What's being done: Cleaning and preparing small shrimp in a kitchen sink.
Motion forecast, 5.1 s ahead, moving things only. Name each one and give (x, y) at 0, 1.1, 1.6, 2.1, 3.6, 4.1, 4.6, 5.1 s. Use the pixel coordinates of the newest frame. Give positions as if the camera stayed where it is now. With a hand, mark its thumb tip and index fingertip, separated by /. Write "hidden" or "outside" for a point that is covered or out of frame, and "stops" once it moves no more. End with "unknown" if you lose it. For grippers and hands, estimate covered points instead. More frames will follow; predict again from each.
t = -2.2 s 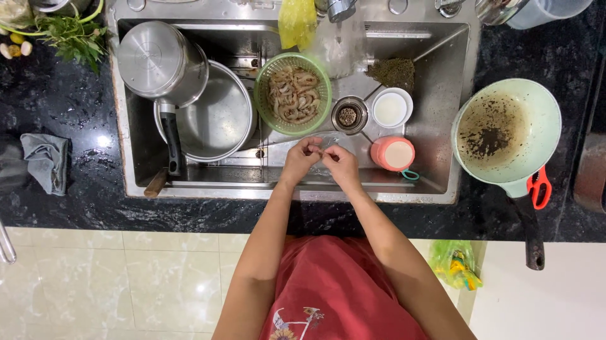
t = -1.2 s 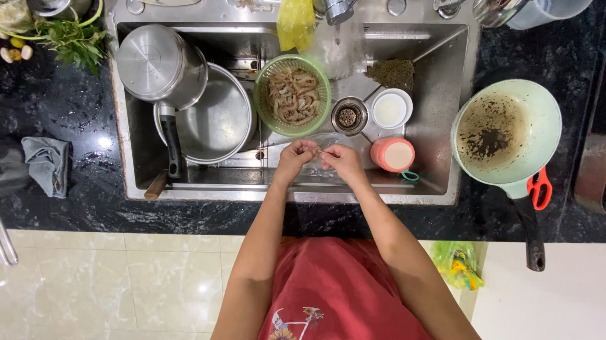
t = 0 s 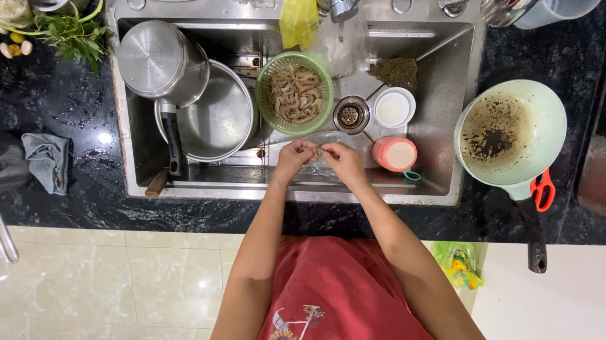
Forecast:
left hand: (314, 149)/(315, 147) (324, 150)/(323, 146) (314, 147)/(314, 142) (316, 150)/(316, 144) (317, 146)/(316, 133) (309, 139)/(308, 128) (315, 141)/(316, 131) (306, 141)/(311, 132)

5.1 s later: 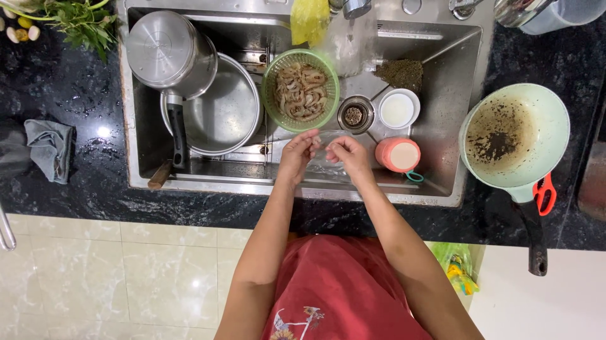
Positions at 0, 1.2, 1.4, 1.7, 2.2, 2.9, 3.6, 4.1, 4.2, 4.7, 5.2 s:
small raw shrimp: (316, 144) (321, 149) (321, 150) (325, 149) (328, 147) (323, 150) (414, 150) (491, 137) stops
left hand: (310, 141)/(315, 132) (317, 149)/(318, 147) (320, 151)/(320, 146) (320, 153)/(320, 145) (316, 151)/(315, 142) (296, 153)/(297, 145) (341, 154)/(344, 149) (322, 150)/(322, 150) (322, 151)/(323, 150) (325, 155)/(328, 152) (320, 157)/(320, 152)
right hand: (333, 145)/(330, 146) (326, 150)/(326, 146) (327, 150)/(328, 147) (331, 147)/(331, 146) (336, 144)/(335, 143) (323, 151)/(321, 144) (418, 151)/(419, 144) (507, 161)/(510, 152) (505, 164)/(507, 155) (351, 156)/(350, 149) (338, 156)/(333, 151)

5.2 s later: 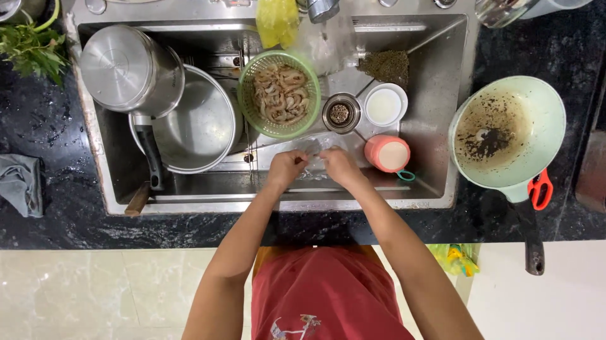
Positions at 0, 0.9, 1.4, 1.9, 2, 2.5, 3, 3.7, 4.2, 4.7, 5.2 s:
left hand: (306, 164)/(306, 158) (297, 161)/(300, 160) (311, 156)/(312, 153) (310, 157)/(313, 154) (311, 159)/(313, 153) (314, 168)/(316, 161) (313, 167)/(314, 161) (315, 167)/(315, 165) (313, 170)/(316, 164) (314, 171)/(313, 169) (315, 167)/(315, 164)

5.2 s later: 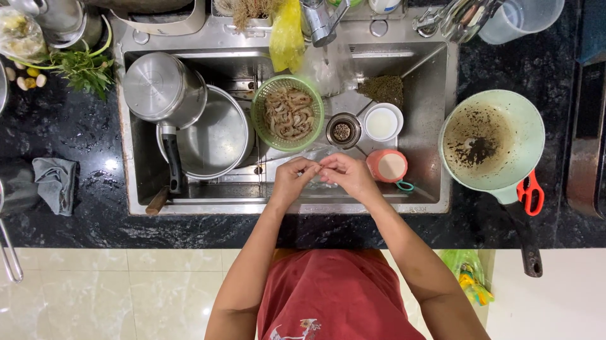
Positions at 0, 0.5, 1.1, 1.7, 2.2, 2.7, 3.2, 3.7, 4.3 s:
small raw shrimp: hidden hidden hidden hidden hidden hidden (286, 109) (309, 146) (309, 167)
left hand: (318, 169)/(318, 167) (318, 168)/(318, 165) (312, 180)/(311, 167) (297, 132)/(291, 123) (283, 115)/(276, 105) (283, 120)/(280, 112) (284, 110)/(286, 109) (302, 147)/(308, 138) (307, 171)/(304, 167)
right hand: (325, 171)/(322, 165) (332, 164)/(328, 164) (332, 163)/(332, 157) (325, 151)/(326, 150) (331, 144)/(331, 142) (335, 141)/(334, 140) (323, 127)/(322, 119) (314, 152)/(312, 144) (318, 166)/(318, 163)

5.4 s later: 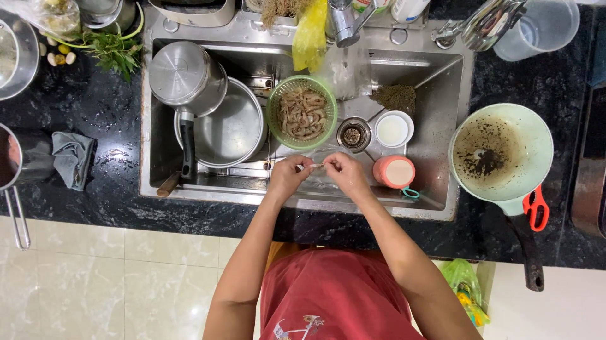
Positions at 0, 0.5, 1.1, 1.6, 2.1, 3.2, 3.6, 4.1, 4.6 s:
small raw shrimp: (316, 165) (316, 165) (314, 165) (294, 167) (299, 164) (317, 154) (320, 153) (320, 156) (316, 155)
left hand: (312, 170)/(310, 164) (315, 169)/(311, 163) (309, 171)/(307, 165) (296, 169)/(294, 165) (296, 171)/(296, 165) (312, 157)/(313, 149) (319, 159)/(318, 147) (316, 153)/(316, 150) (315, 158)/(317, 145)

